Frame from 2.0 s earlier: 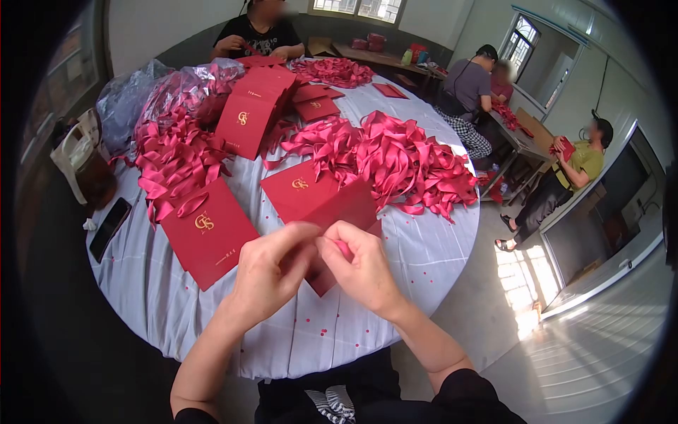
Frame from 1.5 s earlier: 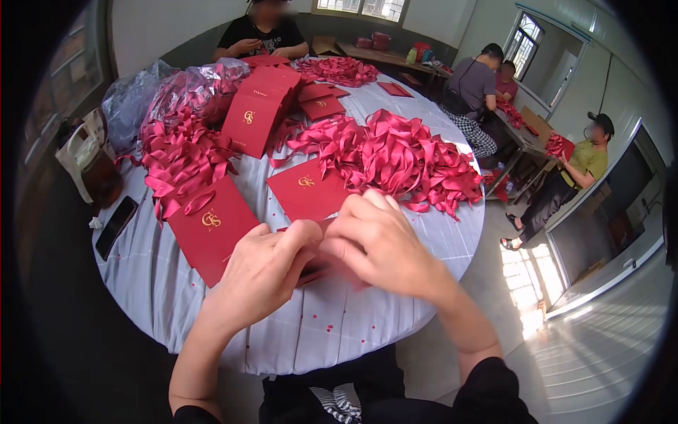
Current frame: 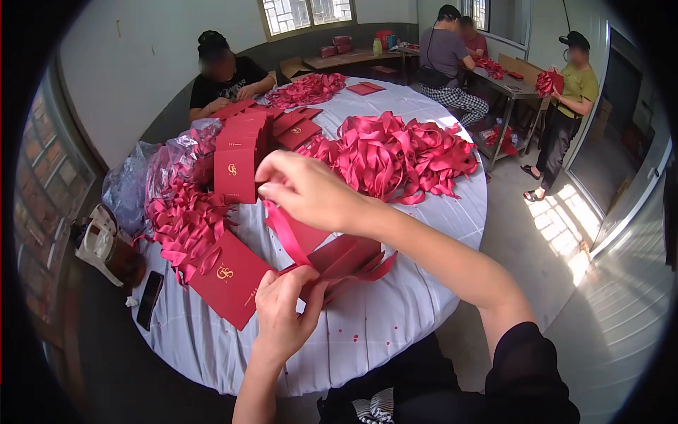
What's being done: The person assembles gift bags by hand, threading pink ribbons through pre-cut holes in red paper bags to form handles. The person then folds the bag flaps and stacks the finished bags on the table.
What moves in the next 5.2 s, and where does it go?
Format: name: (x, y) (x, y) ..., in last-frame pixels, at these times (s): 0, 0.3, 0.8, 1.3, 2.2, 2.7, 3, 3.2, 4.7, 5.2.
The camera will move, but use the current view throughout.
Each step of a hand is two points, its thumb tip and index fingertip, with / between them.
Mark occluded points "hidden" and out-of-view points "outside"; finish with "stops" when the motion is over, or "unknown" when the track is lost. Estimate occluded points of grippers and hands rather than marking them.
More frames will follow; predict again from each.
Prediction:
red paper gift bag with gold logo: (341, 262) (335, 254) (353, 256) (352, 254) (358, 254) (353, 257) (358, 257) (362, 262) (367, 259) (373, 273)
pink satin ribbon: (292, 244) (321, 275) (348, 287) (376, 280) (386, 287) (376, 293) (383, 295) (382, 297) (389, 274) (392, 286)
left hand: (321, 284)/(316, 275) (319, 281)/(322, 264) (317, 278)/(325, 266) (320, 264)/(316, 254) (345, 236)/(347, 223) (350, 236)/(358, 224) (354, 241)/(359, 228) (357, 243)/(362, 228) (355, 250)/(357, 218) (365, 262)/(362, 243)
right hand: (264, 187)/(267, 176) (345, 283)/(358, 270) (373, 306)/(377, 297) (427, 290)/(429, 282) (397, 246)/(383, 261) (365, 247)/(369, 266) (374, 247)/(377, 270) (377, 246)/(377, 269) (388, 233)/(394, 224) (382, 237)/(390, 235)

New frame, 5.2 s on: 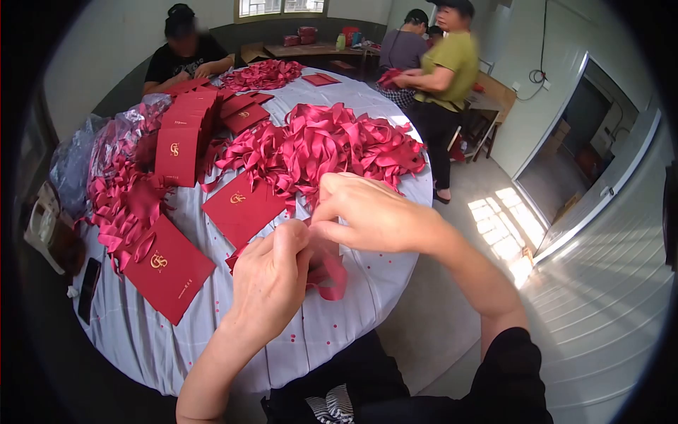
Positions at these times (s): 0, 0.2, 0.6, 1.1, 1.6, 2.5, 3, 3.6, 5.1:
red paper gift bag with gold logo: (311, 267) (318, 264) (323, 265) (330, 257) (330, 260) (324, 267) (273, 276) (266, 296) (276, 286)
pink satin ribbon: (332, 281) (338, 282) (334, 278) (322, 208) (329, 205) (333, 241) (295, 222) (277, 247) (256, 210)
left hand: (303, 254)/(301, 233) (307, 252)/(306, 239) (311, 256)/(310, 247) (304, 257)/(303, 247) (319, 262)/(307, 247) (301, 257)/(300, 247) (205, 252)/(220, 277) (224, 229)/(215, 235) (192, 224)/(214, 221)
right hand: (323, 228)/(330, 227) (319, 239)/(320, 235) (318, 241)/(318, 240) (337, 140)/(325, 147) (320, 228)/(308, 231) (312, 222)/(303, 225) (284, 203)/(275, 216) (278, 235)/(264, 237) (270, 235)/(273, 238)

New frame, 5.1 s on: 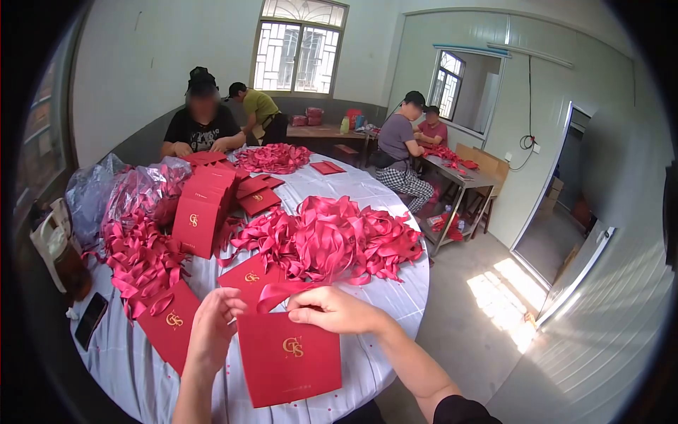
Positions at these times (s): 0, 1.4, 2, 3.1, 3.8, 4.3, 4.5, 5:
red paper gift bag with gold logo: (291, 355) (293, 359) (292, 354) (275, 336) (273, 341) (263, 327) (272, 334) (277, 344)
pink satin ribbon: (278, 291) hidden hidden (232, 315) (230, 320) (213, 306) (214, 310) (214, 312)
left hand: (219, 295)/(237, 296) (265, 332)/(266, 318) (264, 334)/(268, 325) (242, 356)/(249, 334) (240, 349)/(242, 339) (228, 321)/(227, 311) (230, 324)/(229, 315) (220, 341)/(207, 316)
right hand: (289, 313)/(291, 316) (275, 326)/(275, 321) (286, 331)/(281, 324) (285, 325)/(284, 318) (294, 331)/(284, 324) (321, 255)/(316, 244) (321, 253)/(318, 250) (274, 287)/(260, 272)

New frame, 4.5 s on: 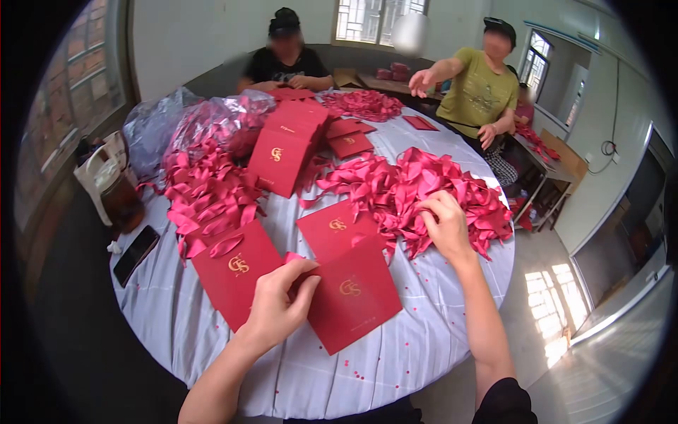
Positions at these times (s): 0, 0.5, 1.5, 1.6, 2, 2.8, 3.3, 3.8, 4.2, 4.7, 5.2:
pink satin ribbon: (293, 259) (292, 261) (289, 265) (289, 265) (289, 265) (289, 265) (289, 265) (289, 265) (289, 265) (289, 265) (307, 274)
stack of red gift bags with ribbon handles: (231, 254) (231, 254) (214, 202) (213, 201) (216, 197) (272, 123) (391, 103) (370, 96) (376, 97) (452, 114) (452, 114)
left hand: (314, 280)/(314, 269) (293, 296)/(284, 266) (202, 190)/(179, 182) (201, 188)/(183, 182) (203, 187)/(197, 182) (240, 108)/(244, 109) (391, 94)/(380, 97) (388, 97)/(386, 106) (398, 103)/(386, 110) (414, 145)/(411, 133) (324, 289)/(322, 270)
right hand: (425, 212)/(423, 208) (369, 241)/(356, 222) (228, 202)/(251, 187) (231, 199)/(251, 187) (231, 197)/(250, 186) (330, 116)/(321, 114) (417, 238)/(417, 229) (400, 264)/(398, 252) (401, 262)/(398, 251) (405, 254)/(403, 249) (405, 249)/(399, 244)

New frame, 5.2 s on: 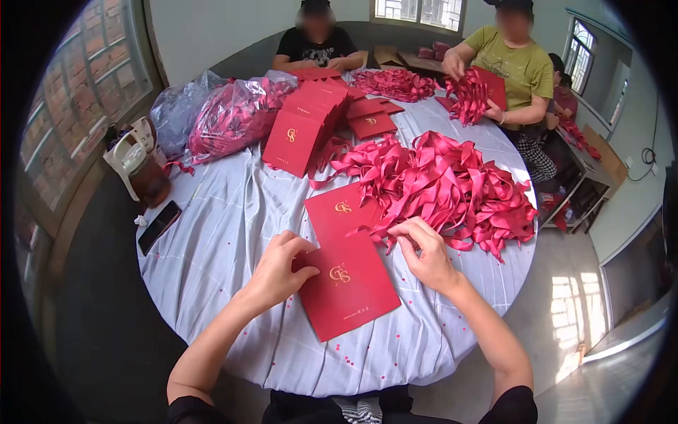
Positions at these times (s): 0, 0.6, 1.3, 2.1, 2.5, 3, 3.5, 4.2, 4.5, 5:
red paper gift bag with gold logo: (345, 284) (346, 301) (320, 249) (325, 247) (332, 254) (335, 256) (334, 257) (340, 248) (324, 262) (333, 286)
pink satin ribbon: (296, 255) (314, 273) (261, 222) hidden hidden hidden (280, 233) (281, 247) (274, 242) (288, 245)
pink satin ribbon: hidden hidden (393, 227) (374, 231) (313, 263) (312, 268) (313, 274) (322, 280) (306, 285) (328, 313)
left hand: (313, 271)/(313, 253) (319, 313)/(318, 307) (276, 251)/(274, 240) (271, 243)/(278, 234) (271, 249)/(284, 240) (276, 255)/(288, 244) (288, 266)/(291, 250) (297, 282)/(300, 262) (282, 280)/(287, 260) (294, 284)/(285, 263)
right hand: (400, 241)/(395, 235) (367, 319)/(369, 309) (399, 227)/(390, 216) (387, 229)/(387, 223) (295, 265)/(302, 259) (300, 259)/(303, 258) (303, 263)/(311, 271) (306, 272)/(316, 278) (299, 283)/(310, 269) (304, 263)/(323, 263)

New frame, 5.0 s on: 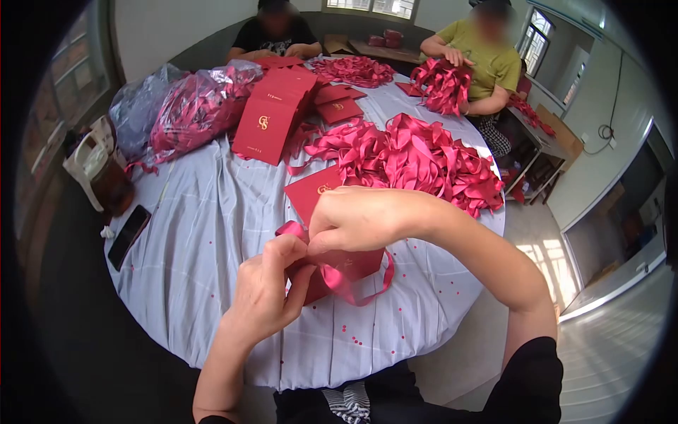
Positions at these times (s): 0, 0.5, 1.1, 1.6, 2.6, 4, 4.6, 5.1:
red paper gift bag with gold logo: (339, 267) (347, 267) (360, 261) (338, 263) (353, 254) (348, 260) (345, 262) (365, 265)
pink satin ribbon: (290, 230) (288, 231) (307, 243) (295, 237) (302, 232) hidden hidden hidden
pink satin ribbon: (350, 291) (352, 293) (324, 269) (329, 287) (349, 276) (371, 261) (359, 267) (375, 258)
left hand: (308, 268)/(301, 246) (321, 276)/(312, 263) (325, 284)/(325, 273) (319, 272)/(315, 261) (317, 269)/(339, 241) (347, 227)/(351, 217) (349, 225)/(354, 221) (364, 243)/(366, 232)
right hand: (319, 243)/(334, 243) (313, 234)/(317, 239) (254, 184)/(261, 186) (341, 199)/(341, 196) (361, 292)/(359, 278) (378, 232)/(364, 243) (373, 239)/(372, 252) (376, 246)/(374, 254)

